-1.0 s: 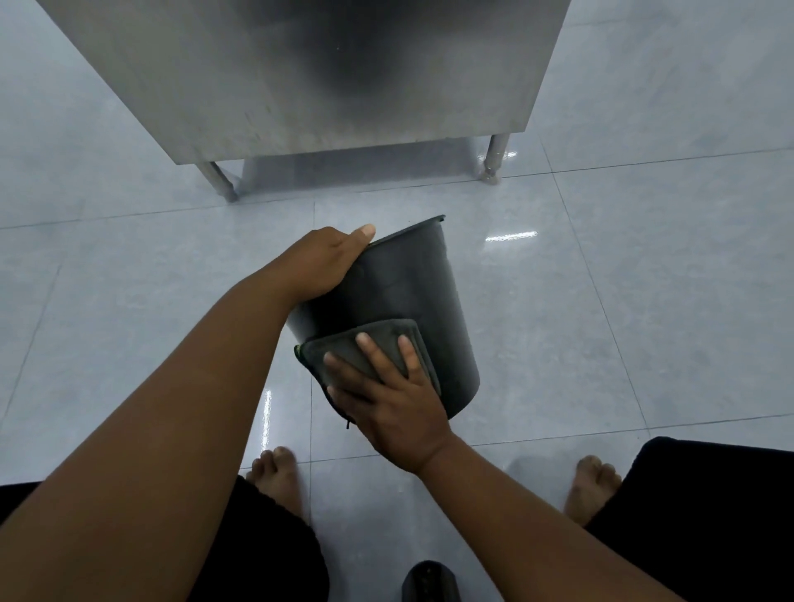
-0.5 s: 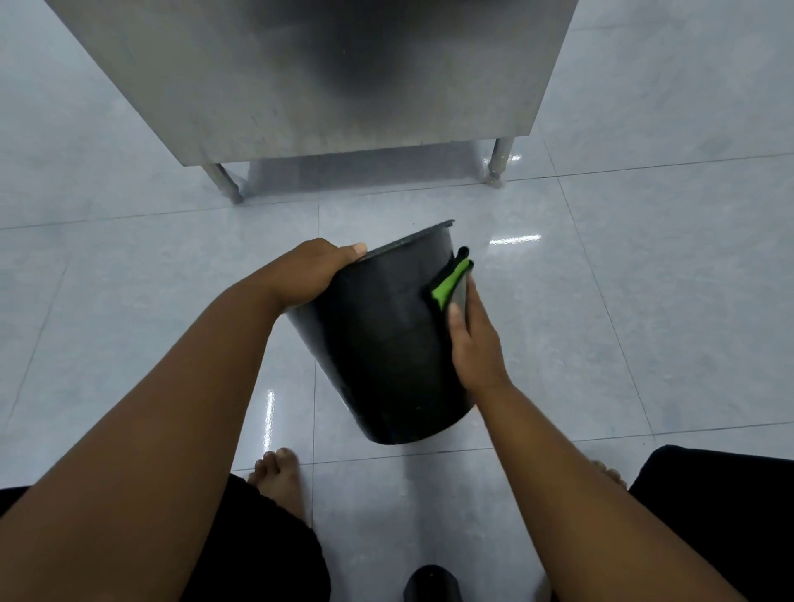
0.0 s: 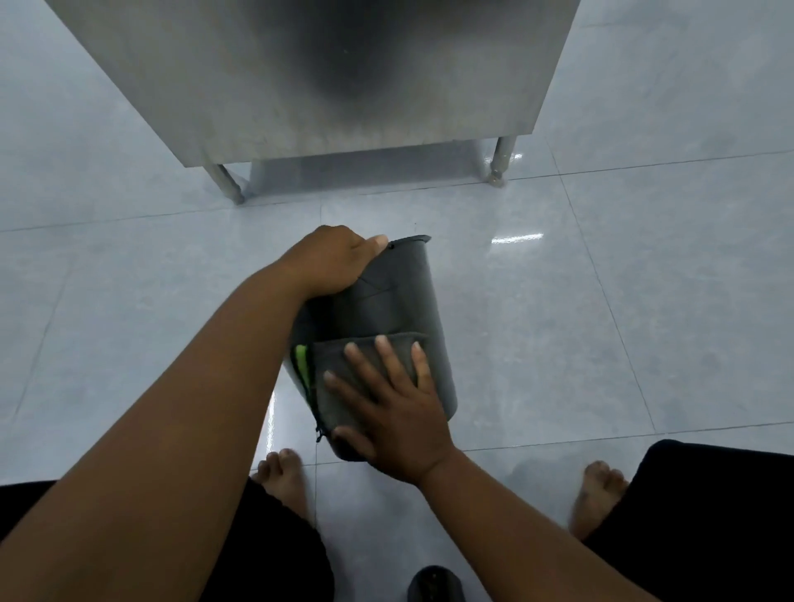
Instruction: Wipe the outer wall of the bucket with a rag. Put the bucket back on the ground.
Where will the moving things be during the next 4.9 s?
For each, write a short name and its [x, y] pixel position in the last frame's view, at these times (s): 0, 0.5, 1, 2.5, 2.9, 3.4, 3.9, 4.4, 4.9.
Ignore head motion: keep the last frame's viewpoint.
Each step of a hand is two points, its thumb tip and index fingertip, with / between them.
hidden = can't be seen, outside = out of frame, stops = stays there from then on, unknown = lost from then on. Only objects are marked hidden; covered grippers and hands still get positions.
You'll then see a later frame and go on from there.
black plastic bucket: [375, 335] [374, 351] [375, 353] [378, 360] [389, 329] [398, 335] [414, 348] [407, 361] [401, 317]
gray and green rag: [360, 375] [386, 294] [410, 307] [394, 347] [436, 269] [501, 233] [497, 265] [510, 293] [507, 304]
left hand: [385, 233]/[359, 276] [395, 215]/[391, 251] [382, 230]/[391, 276] [366, 253]/[335, 295] [364, 242]/[350, 288] [401, 250]/[374, 296] [331, 309]/[312, 302] [302, 342]/[326, 295] [325, 278]/[292, 263]
right hand: [339, 422]/[335, 367] [353, 325]/[389, 268] [401, 320]/[426, 268] [372, 387]/[377, 329] [405, 290]/[445, 238] [487, 250]/[486, 234] [493, 264]/[497, 246] [505, 298]/[518, 271] [503, 314]/[529, 281]

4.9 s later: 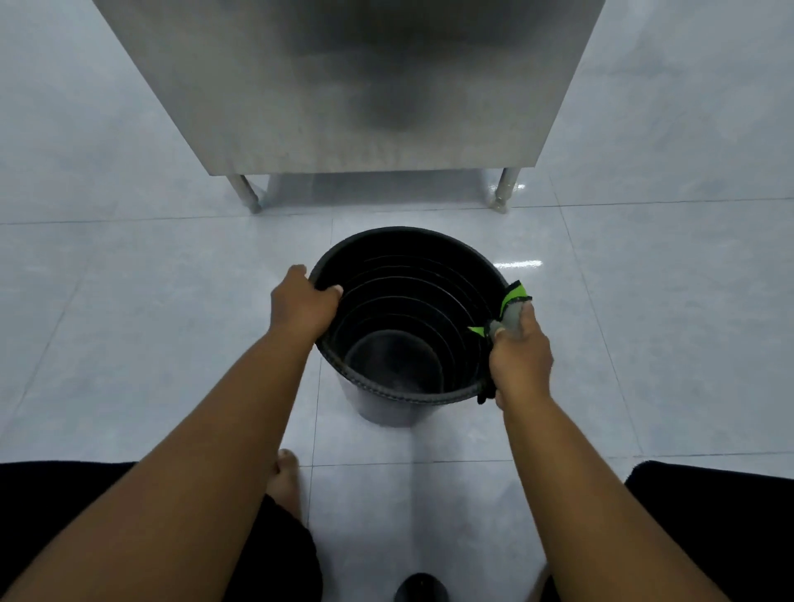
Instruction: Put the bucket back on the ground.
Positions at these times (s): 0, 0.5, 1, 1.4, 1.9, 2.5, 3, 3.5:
black plastic bucket: [407, 326] [411, 318] [405, 311] [411, 318] [400, 309] [405, 330] [398, 300] [411, 323]
gray and green rag: [506, 320] [503, 303] [487, 277] [502, 332] [474, 259] [500, 334] [471, 258] [480, 272]
left hand: [339, 285]/[308, 269] [327, 332]/[328, 290] [319, 291]/[292, 258] [336, 347]/[314, 310] [325, 303]/[326, 255] [325, 355]/[306, 317] [319, 296]/[317, 260] [320, 300]/[323, 270]
right hand: [502, 329]/[527, 300] [500, 306]/[523, 272] [492, 287]/[501, 251] [495, 345]/[534, 307] [483, 266]/[478, 226] [498, 340]/[509, 300] [475, 267]/[475, 223] [482, 284]/[487, 240]

